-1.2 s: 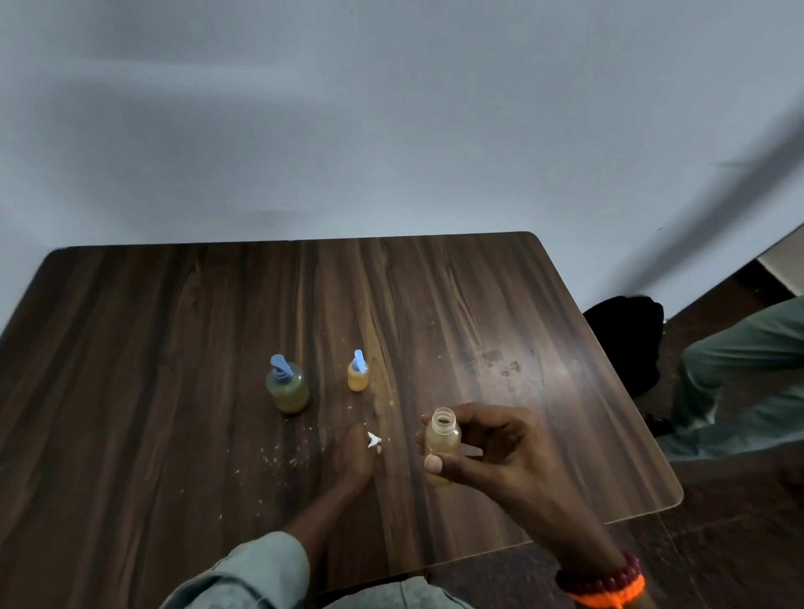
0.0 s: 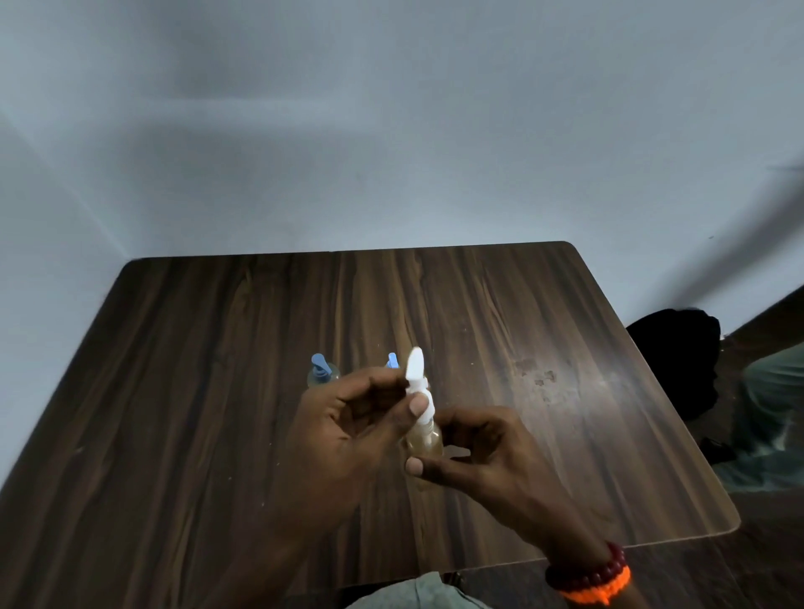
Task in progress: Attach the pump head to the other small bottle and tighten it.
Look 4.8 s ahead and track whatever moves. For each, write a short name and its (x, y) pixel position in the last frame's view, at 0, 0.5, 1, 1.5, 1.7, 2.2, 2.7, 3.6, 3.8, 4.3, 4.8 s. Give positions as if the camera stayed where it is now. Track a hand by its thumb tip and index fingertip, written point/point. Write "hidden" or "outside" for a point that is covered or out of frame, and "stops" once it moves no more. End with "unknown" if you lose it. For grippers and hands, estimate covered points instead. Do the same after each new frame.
small clear bottle of yellowish liquid: (425, 450) (426, 451) (429, 446) (422, 445) (428, 438) (428, 453) (430, 468) (431, 439) (431, 445) (437, 440) (444, 435)
white pump head: (418, 383) (423, 398) (420, 398) (421, 387) (432, 394) (419, 403) (422, 416) (424, 391) (426, 389) (427, 384) (434, 380)
left hand: (426, 402)/(426, 383) (416, 412)/(423, 391) (438, 434)/(403, 347) (441, 424)/(385, 333) (408, 419)/(381, 341) (429, 432)/(417, 357) (423, 439)/(424, 359) (429, 419)/(415, 341) (445, 423)/(420, 332) (440, 416)/(405, 313) (450, 421)/(384, 307)
right hand: (413, 458)/(409, 431) (413, 459)/(407, 427) (417, 451)/(408, 420) (410, 446)/(399, 412) (416, 448)/(409, 412) (413, 454)/(404, 411) (425, 469)/(410, 452) (428, 450)/(417, 403) (433, 444)/(415, 401) (438, 447)/(419, 408) (445, 444)/(429, 399)

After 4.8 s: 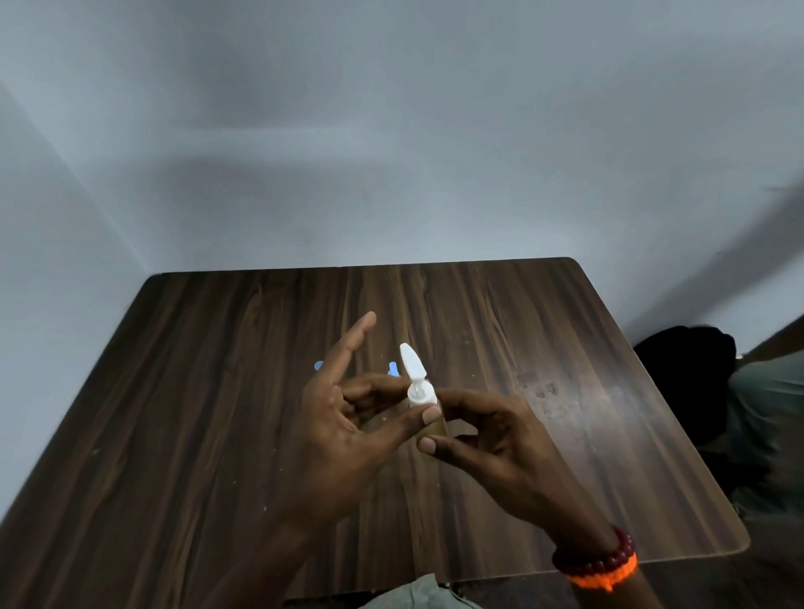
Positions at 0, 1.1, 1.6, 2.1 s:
small clear bottle of yellowish liquid: (430, 432) (455, 405) (447, 383) (448, 383)
white pump head: (417, 377) (463, 396) (453, 375) (455, 377)
large bottle with blue pump: (319, 367) (319, 367) (340, 344) (344, 337)
left hand: (431, 414)/(374, 310) (349, 429)/(315, 432) (352, 396)/(325, 383) (352, 397)/(328, 382)
right hand: (430, 440)/(417, 398) (449, 408)/(453, 402) (443, 383)/(452, 383) (440, 385)/(452, 378)

